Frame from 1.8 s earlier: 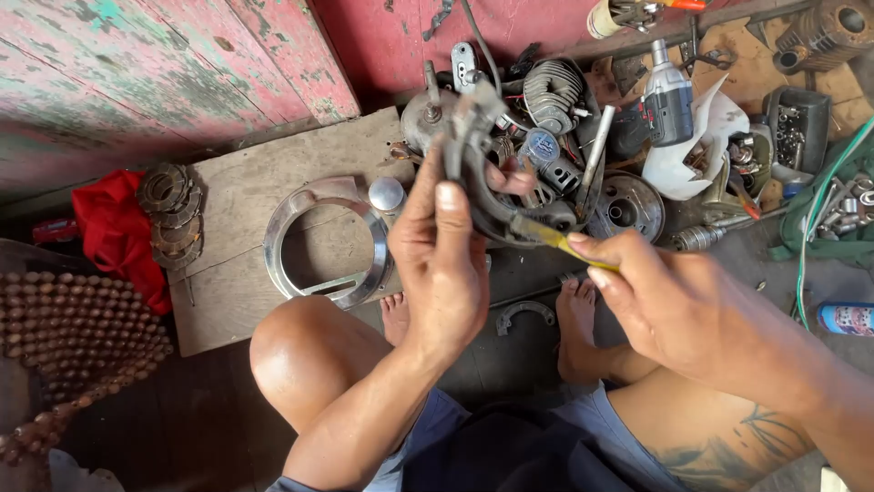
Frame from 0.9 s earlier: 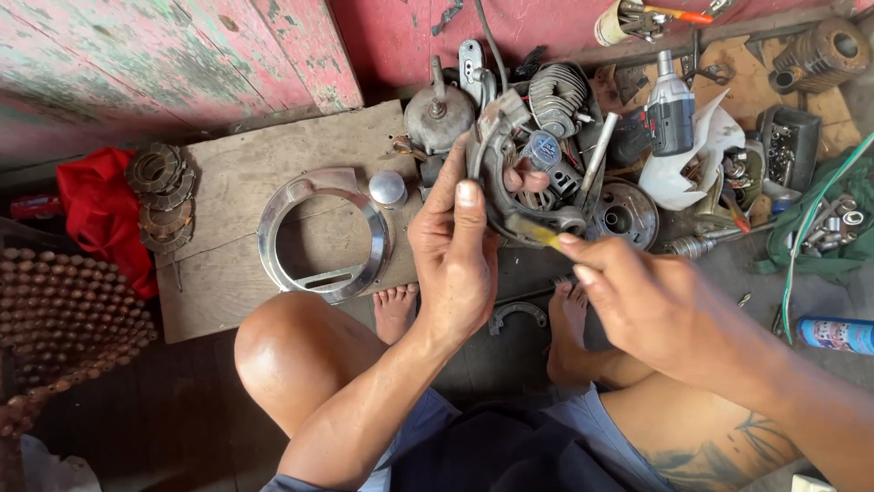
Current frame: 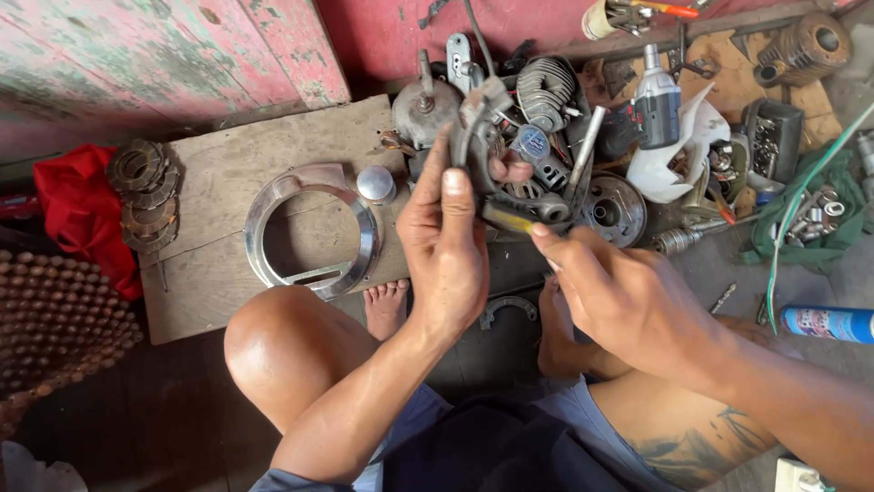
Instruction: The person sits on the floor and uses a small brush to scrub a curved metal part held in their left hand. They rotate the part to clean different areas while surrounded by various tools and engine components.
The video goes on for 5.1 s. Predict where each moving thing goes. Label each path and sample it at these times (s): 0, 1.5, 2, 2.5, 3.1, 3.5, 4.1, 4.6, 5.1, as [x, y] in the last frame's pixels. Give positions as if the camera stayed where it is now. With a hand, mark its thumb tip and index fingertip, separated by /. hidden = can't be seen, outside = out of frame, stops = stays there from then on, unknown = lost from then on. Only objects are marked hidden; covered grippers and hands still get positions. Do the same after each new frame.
curved metal brake shoe: [478, 180] [516, 196] [527, 193] [529, 195] [524, 216] [513, 205] [526, 201] [538, 228] [550, 250]
small yellow-handled wire brush: [531, 228] [554, 238] [566, 237] [595, 237] [661, 237] [628, 212] [693, 177] [648, 226] [631, 222]
left hand: [456, 177]/[453, 124] [504, 190]/[503, 138] [514, 189]/[502, 139] [520, 191]/[518, 134] [492, 179]/[537, 171] [476, 184]/[513, 144] [518, 209]/[516, 152] [537, 244]/[519, 226] [560, 270]/[552, 239]
right hand: [562, 269]/[542, 237] [588, 285]/[561, 241] [602, 282]/[572, 245] [640, 280]/[616, 246] [671, 269]/[668, 211] [605, 249]/[602, 221] [702, 213]/[673, 196] [650, 237]/[635, 206] [638, 235]/[637, 210]

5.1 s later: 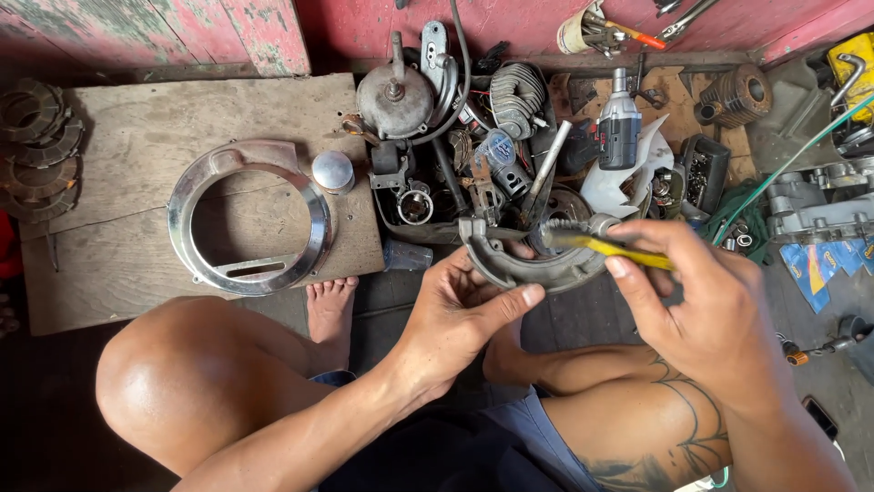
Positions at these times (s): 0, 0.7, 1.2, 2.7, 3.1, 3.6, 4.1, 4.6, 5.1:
curved metal brake shoe: [530, 272] [532, 269] [533, 280] [510, 269] [508, 267] [513, 264] [518, 266] [515, 266] [494, 244]
small yellow-handled wire brush: [610, 249] [615, 275] [618, 247] [611, 272] [603, 275] [600, 269] [574, 282] [579, 283] [661, 259]
left hand: [538, 295]/[532, 260] [533, 285]/[510, 188] [527, 280]/[530, 223] [497, 264]/[527, 231] [494, 262]/[522, 230] [502, 274]/[517, 230] [513, 281]/[528, 231] [506, 285]/[523, 231] [485, 256]/[505, 201]
right hand: [617, 264]/[617, 237] [632, 282]/[626, 267] [639, 247]/[640, 261] [617, 260]/[625, 296] [592, 270]/[597, 292] [621, 268]/[624, 284] [589, 285]/[596, 292] [591, 281]/[605, 305] [678, 263]/[693, 266]

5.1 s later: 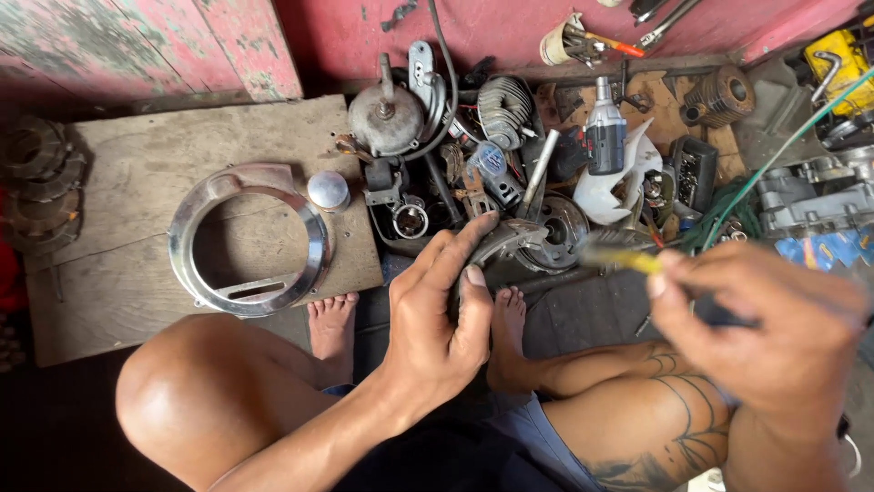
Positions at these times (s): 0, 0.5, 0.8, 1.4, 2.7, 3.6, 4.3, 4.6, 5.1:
curved metal brake shoe: [481, 257] [507, 273] [511, 272] [511, 280] [517, 284] stops
small yellow-handled wire brush: [643, 262] [589, 281] [599, 279] [588, 289] [588, 297] [610, 289] [594, 292] [609, 287] [607, 286]
left hand: [473, 269]/[489, 215] [504, 285]/[519, 233] [509, 288]/[525, 232] [512, 289]/[532, 241] [516, 294]/[538, 248] [506, 287]/[532, 240] stops
right hand: [660, 266]/[674, 268] [607, 280]/[608, 292] [623, 279]/[623, 296] [607, 289]/[615, 299] [605, 297]/[608, 306] [625, 294]/[636, 302] [605, 295]/[614, 303] [625, 290]/[634, 300] [625, 287]/[634, 295]

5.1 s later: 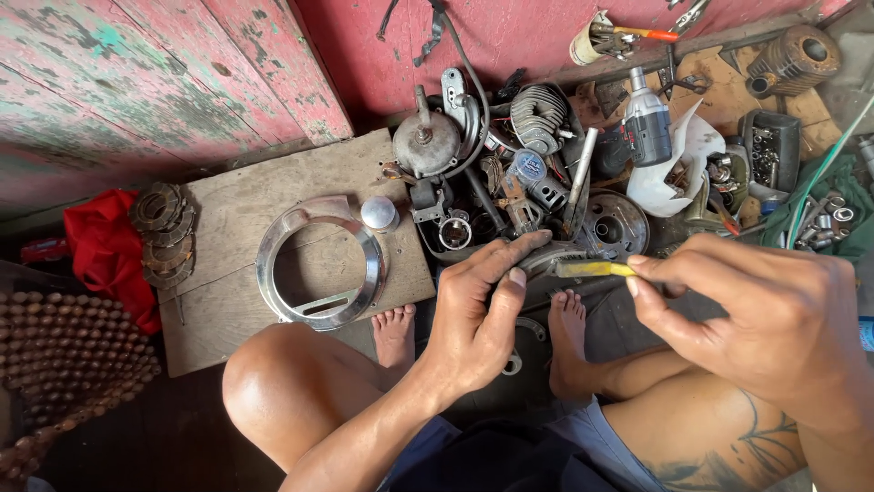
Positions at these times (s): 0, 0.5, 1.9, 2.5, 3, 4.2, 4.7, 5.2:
curved metal brake shoe: [530, 268] [533, 272] [535, 278] [534, 282] stops
small yellow-handled wire brush: [620, 269] [618, 274] [615, 285] [611, 287] [622, 287] [605, 296] stops
left hand: [515, 270]/[545, 231] [517, 273]/[548, 236] [523, 277]/[557, 246] [522, 284]/[554, 250] [524, 281]/[559, 252] [528, 286]/[566, 253] stops
right hand: [638, 268]/[649, 276] [632, 275]/[642, 279] [629, 284]/[640, 293] [623, 288]/[630, 291] [635, 290]/[642, 294] [620, 297]/[620, 296] [624, 296]/[623, 295] [621, 290]/[617, 287]

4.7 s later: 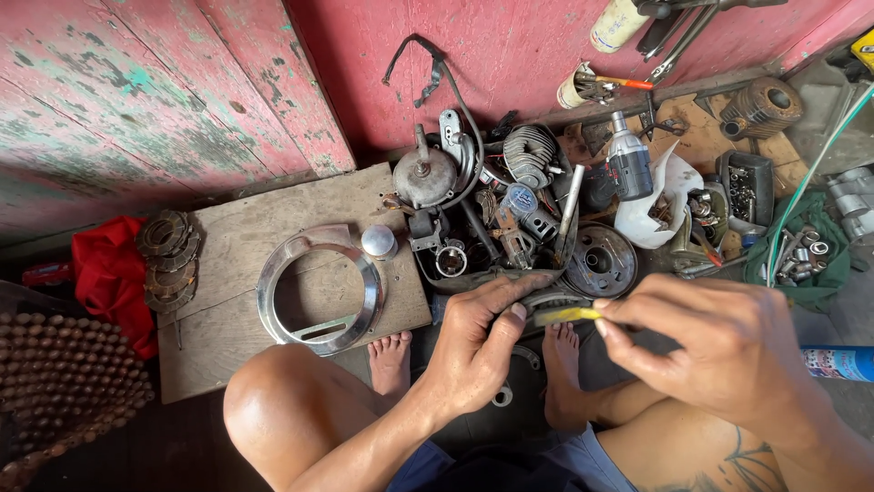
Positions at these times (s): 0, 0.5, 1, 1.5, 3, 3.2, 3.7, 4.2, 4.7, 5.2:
small yellow-handled wire brush: [590, 313] [590, 309] [602, 307] [598, 309] [588, 313] [583, 313] [585, 316] [610, 301] [601, 304] [603, 315]
right hand: [606, 312]/[605, 312] [603, 308]/[600, 304] [616, 304]/[616, 309] [608, 313]/[614, 310] [597, 315]/[601, 316] [595, 310]/[596, 310] [594, 316]/[596, 316] [623, 302]/[626, 299] [613, 303]/[614, 303] [617, 316]/[619, 311]

